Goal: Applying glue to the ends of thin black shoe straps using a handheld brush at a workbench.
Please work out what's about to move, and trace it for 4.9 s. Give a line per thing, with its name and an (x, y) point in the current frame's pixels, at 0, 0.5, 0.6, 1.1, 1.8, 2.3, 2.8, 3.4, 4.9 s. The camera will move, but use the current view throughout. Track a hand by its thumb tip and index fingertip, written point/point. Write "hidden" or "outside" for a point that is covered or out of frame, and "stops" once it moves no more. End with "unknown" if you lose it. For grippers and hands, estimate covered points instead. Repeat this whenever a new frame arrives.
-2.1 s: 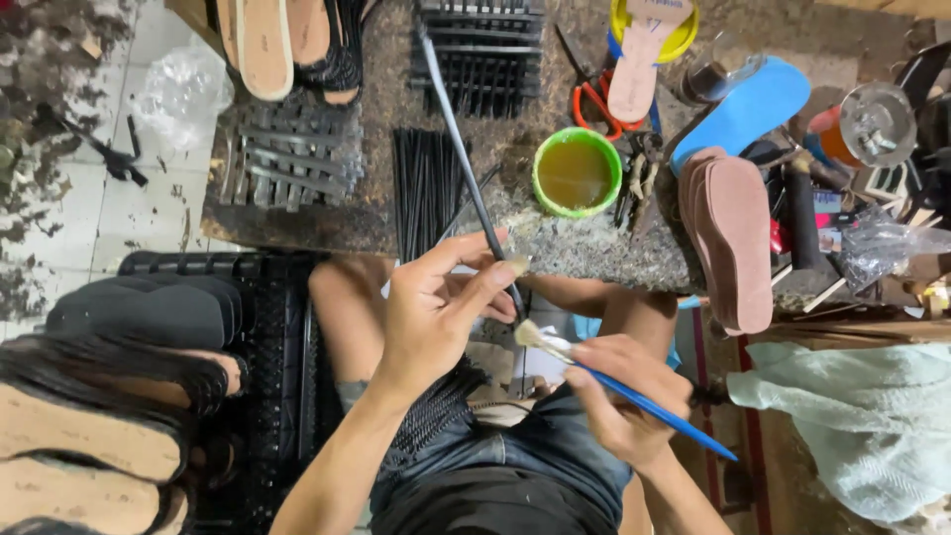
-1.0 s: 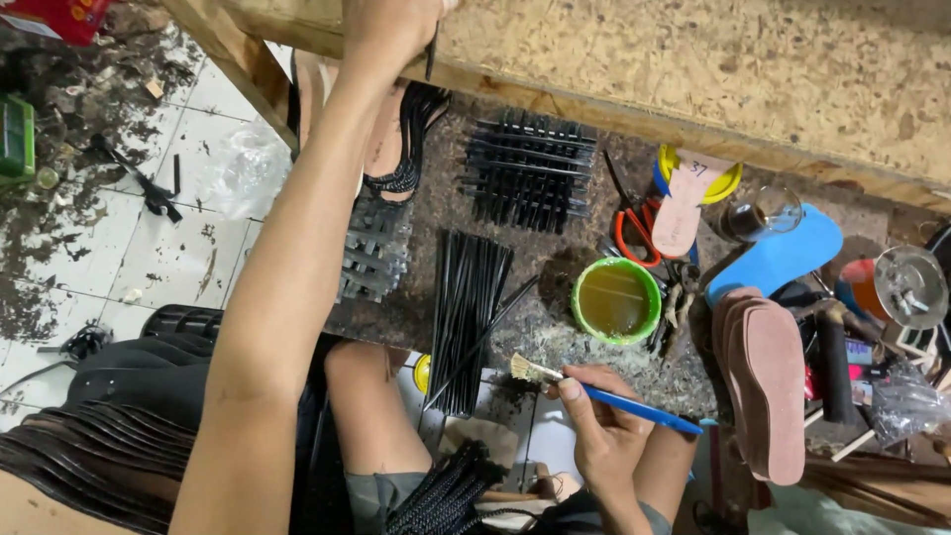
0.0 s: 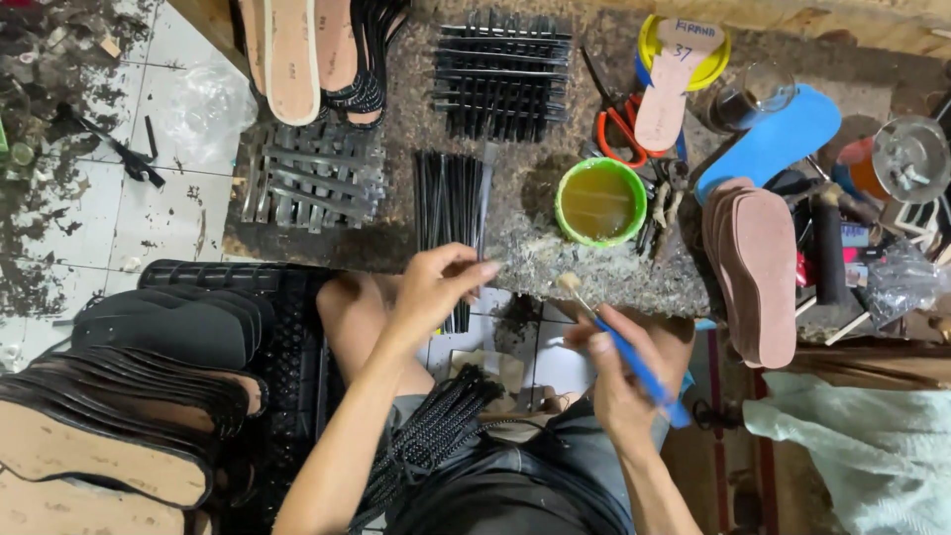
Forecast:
blue-handled glue brush: (624, 351) (588, 398) (585, 401) (705, 409) (680, 394) (595, 388) (631, 431) (596, 412) (581, 352)
thin black shoe strap: (481, 230) (493, 315) (496, 319) (526, 408) (497, 452) (505, 290) (450, 230) (441, 209) hidden
left hand: (492, 273)/(492, 270) (502, 319)/(506, 305) (508, 328)/(510, 313) (543, 410)/(546, 347) (533, 428)/(547, 363) (526, 315)/(524, 285) (498, 300)/(494, 290) (490, 286)/(487, 273) outside
right hand: (591, 342)/(599, 306) (538, 433)/(580, 358) (538, 435)/(577, 362) (645, 396)/(664, 370) (616, 377)/(627, 356) (538, 407)/(590, 340) (574, 412)/(589, 392) (541, 389)/(549, 378) (531, 343)/(535, 332)

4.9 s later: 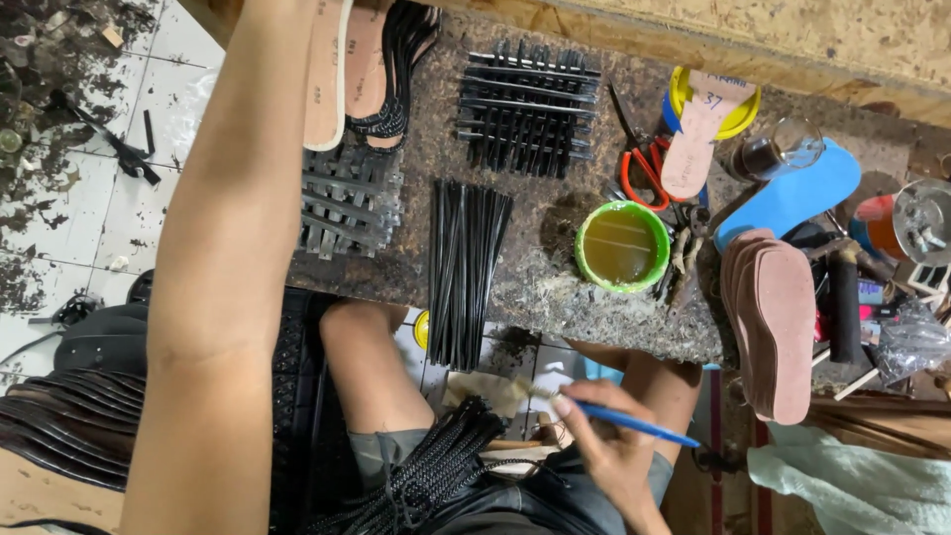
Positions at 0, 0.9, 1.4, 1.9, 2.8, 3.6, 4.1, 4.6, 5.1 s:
blue-handled glue brush: (612, 416) (699, 327) (697, 370) (616, 431) (752, 508) (734, 498) (628, 480) outside outside
thin black shoe strap: hidden hidden (458, 266) (536, 326) (560, 493) outside (534, 375) (487, 289) (482, 297)
left hand: outside (477, 270)/(458, 262) (467, 268)/(453, 257) (556, 365)/(552, 349) (579, 478)/(584, 442) (573, 508)/(595, 448) (548, 370)/(539, 342) (540, 381)/(535, 359) (536, 393)/(536, 363)
right hand: (558, 401)/(563, 389) (647, 303)/(656, 300) (664, 348)/(670, 336) (562, 449)/(614, 383) (701, 496)/(714, 465) (673, 472)/(689, 455) (567, 502)/(628, 438) (617, 507)/(632, 483) (627, 502)/(632, 486)

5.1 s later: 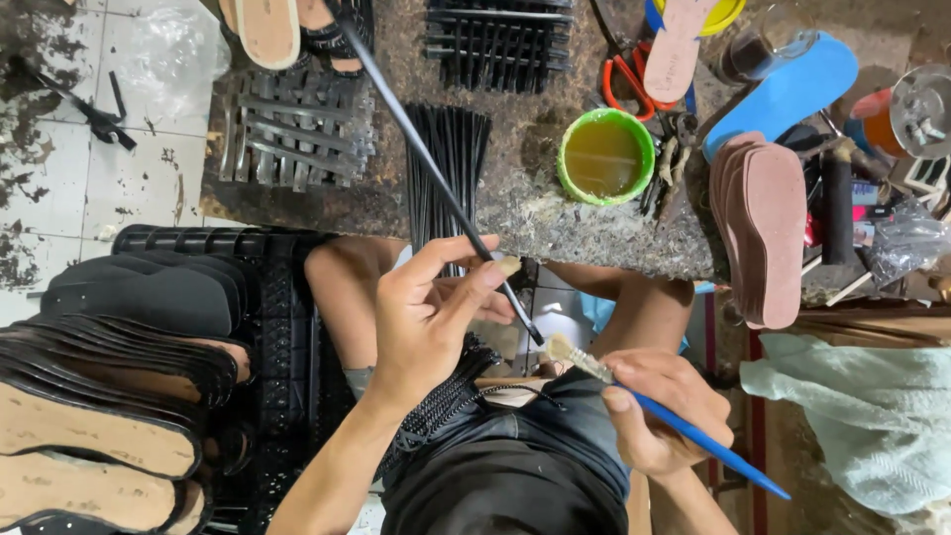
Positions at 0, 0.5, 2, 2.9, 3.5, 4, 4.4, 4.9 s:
blue-handled glue brush: (666, 418) (634, 350) (656, 202) (688, 311) (679, 340) (675, 328) (598, 321) (630, 377)
thin black shoe strap: (440, 181) (410, 101) hidden hidden hidden hidden hidden hidden
thin black shoe strap: hidden hidden hidden (521, 347) (501, 409) (505, 310) (537, 294) (430, 162)
left hand: (501, 274)/(502, 251) (444, 164)/(436, 146) (471, 190)/(440, 177) (533, 321)/(539, 290) (536, 374)/(547, 310) (517, 302)/(517, 253) (549, 306)/(553, 287) (489, 239)/(482, 215)
right hand: (601, 382)/(607, 369) (578, 331)/(582, 320) (624, 178)/(630, 171) (642, 292)/(649, 281) (623, 325)/(632, 306) (636, 323)/(650, 281) (551, 343)/(592, 282) (571, 350)/(579, 336)

